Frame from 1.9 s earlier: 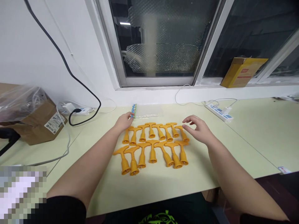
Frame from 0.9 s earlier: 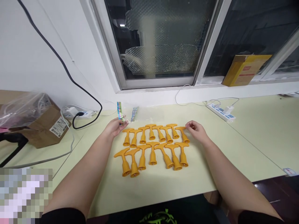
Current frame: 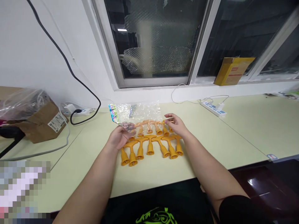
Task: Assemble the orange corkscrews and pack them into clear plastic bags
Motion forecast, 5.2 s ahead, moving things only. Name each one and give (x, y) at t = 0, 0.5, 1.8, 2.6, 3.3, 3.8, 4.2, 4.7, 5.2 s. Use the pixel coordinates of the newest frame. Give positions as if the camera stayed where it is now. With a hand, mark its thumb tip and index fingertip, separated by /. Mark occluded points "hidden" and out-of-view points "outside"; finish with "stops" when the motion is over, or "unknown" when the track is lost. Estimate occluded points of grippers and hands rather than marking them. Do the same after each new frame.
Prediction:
clear plastic bag with colorful header: (135, 115) (144, 117) (145, 126) (154, 132) (160, 134) (155, 130) (147, 125) (148, 125) (146, 119)
left hand: (128, 128)/(128, 126) (128, 128)/(128, 126) (132, 124)/(130, 124) (135, 126)/(135, 127) (143, 129)/(141, 130) (136, 126)/(135, 126) (126, 121)/(126, 122) (124, 120)/(127, 122) (143, 133)/(138, 118)
right hand: (164, 121)/(164, 117) (167, 120)/(173, 117) (164, 124)/(164, 123) (164, 133)/(155, 126) (168, 142)/(152, 128) (177, 135)/(160, 118) (182, 127)/(165, 113) (168, 130)/(166, 110) (166, 131)/(160, 120)

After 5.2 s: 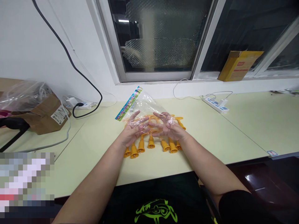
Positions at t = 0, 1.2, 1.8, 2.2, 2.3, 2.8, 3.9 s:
clear plastic bag with colorful header: (147, 113) (149, 112) (150, 116) (144, 111) (142, 110) (139, 111) (138, 108)
orange T-handle corkscrew: (180, 123) hidden hidden hidden hidden (179, 122) (166, 113)
left hand: (144, 126)/(139, 112) (129, 114)/(131, 113) (130, 114)/(139, 112) (123, 113)/(130, 114) (120, 112)/(127, 113) stops
right hand: (167, 125)/(161, 115) (166, 120)/(164, 117) (168, 123)/(161, 110) (172, 116)/(170, 103) (175, 113)/(173, 102) (179, 123)/(181, 119) (173, 113)/(176, 111)

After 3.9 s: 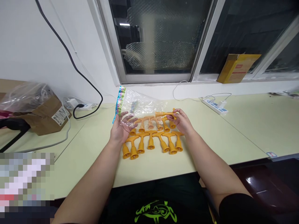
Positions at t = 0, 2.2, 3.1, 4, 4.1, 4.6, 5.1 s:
clear plastic bag with colorful header: (138, 110) (145, 114) (146, 115) (130, 115) (130, 115) (131, 116) (134, 115)
orange T-handle corkscrew: (166, 114) hidden (141, 125) (125, 121) (126, 121) (129, 121) (132, 121)
orange T-handle corkscrew: (171, 123) (171, 123) (171, 123) (171, 123) (171, 123) (174, 117) (154, 122)
left hand: (119, 112)/(126, 113) (140, 121)/(140, 114) (146, 123)/(145, 120) (120, 114)/(125, 116) (120, 114)/(125, 116) (120, 115)/(127, 115) (122, 114)/(129, 114)

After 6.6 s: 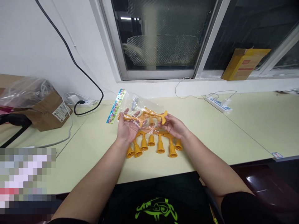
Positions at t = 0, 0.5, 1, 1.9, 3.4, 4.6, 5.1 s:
clear plastic bag with colorful header: (135, 112) (141, 111) (146, 112) (140, 116) (138, 114) (145, 115) (147, 117)
orange T-handle corkscrew: (131, 118) (138, 120) (143, 122) (135, 120) (135, 119) (141, 120) (144, 120)
orange T-handle corkscrew: (155, 114) (147, 117) (148, 116) (136, 116) (135, 114) (145, 116) (146, 115)
orange T-handle corkscrew: hidden hidden hidden (169, 124) (165, 111) (150, 114) (151, 113)
left hand: (122, 111)/(129, 110) (132, 113)/(139, 110) (140, 116)/(148, 116) (128, 114)/(138, 113) (126, 113)/(140, 111) (136, 115)/(150, 115) (146, 121)/(152, 120)
right hand: (165, 118)/(162, 115) (156, 124)/(154, 122) (155, 124)/(160, 125) (169, 127)/(170, 124) (175, 113)/(174, 111) (158, 120)/(157, 120) (157, 120)/(161, 116)

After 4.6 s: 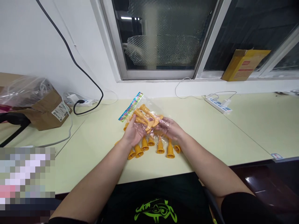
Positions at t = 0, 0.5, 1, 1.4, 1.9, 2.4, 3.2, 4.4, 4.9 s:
clear plastic bag with colorful header: (145, 114) (147, 117) (141, 113) (135, 113) (134, 113) (135, 113) (136, 112) (145, 117) (145, 118)
orange T-handle corkscrew: (142, 120) (144, 119) (135, 117) (131, 116) (129, 117) (130, 117) (132, 117) (142, 120) (142, 122)
orange T-handle corkscrew: (145, 116) (146, 115) (136, 112) (130, 112) (129, 112) (130, 111) (131, 112) (145, 117) (145, 118)
orange T-handle corkscrew: (150, 114) (151, 113) (139, 108) (132, 108) (131, 108) (132, 108) (134, 108) (148, 114) (148, 114)
orange T-handle corkscrew: (178, 148) (178, 148) (178, 148) (178, 148) (180, 131) (180, 118) (162, 118) (155, 114) (153, 113)
left hand: (137, 115)/(150, 115) (146, 121)/(152, 120) (132, 115)/(141, 112) (124, 113)/(134, 108) (122, 114)/(132, 108) (122, 113)/(133, 108) (123, 113)/(135, 109) (143, 119)/(149, 117) (140, 117)/(147, 115)
right hand: (158, 120)/(157, 120) (157, 120)/(161, 116) (174, 115)/(176, 115) (183, 137)/(183, 129) (185, 126)/(186, 123) (187, 117)/(187, 116) (171, 115)/(171, 113) (163, 120)/(160, 117) (161, 119)/(158, 116)

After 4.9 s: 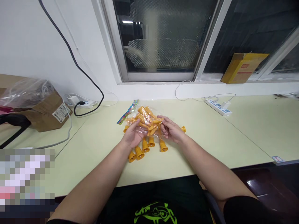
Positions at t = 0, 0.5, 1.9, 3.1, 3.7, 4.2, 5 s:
clear plastic bag with colorful header: (145, 119) (143, 121) (139, 116) (154, 124) (153, 125) (150, 139) (157, 161)
orange T-handle corkscrew: (142, 124) (141, 123) (137, 120) hidden hidden hidden hidden
orange T-handle corkscrew: (145, 119) (144, 119) (138, 114) hidden hidden hidden hidden
orange T-handle corkscrew: (148, 116) (147, 115) (137, 110) hidden hidden hidden hidden
orange T-handle corkscrew: (153, 115) (152, 116) (141, 109) hidden hidden hidden hidden
left hand: (140, 119)/(147, 117) (138, 118)/(146, 116) (127, 116)/(131, 114) (134, 121)/(145, 117) (135, 109)/(136, 110) (146, 119)/(141, 121) (154, 155)/(149, 138)
right hand: (161, 121)/(158, 118) (162, 122)/(160, 116) (157, 110)/(161, 112) (166, 91)/(168, 97) (170, 97)/(172, 100) (186, 156)/(174, 118) (169, 152)/(171, 153)

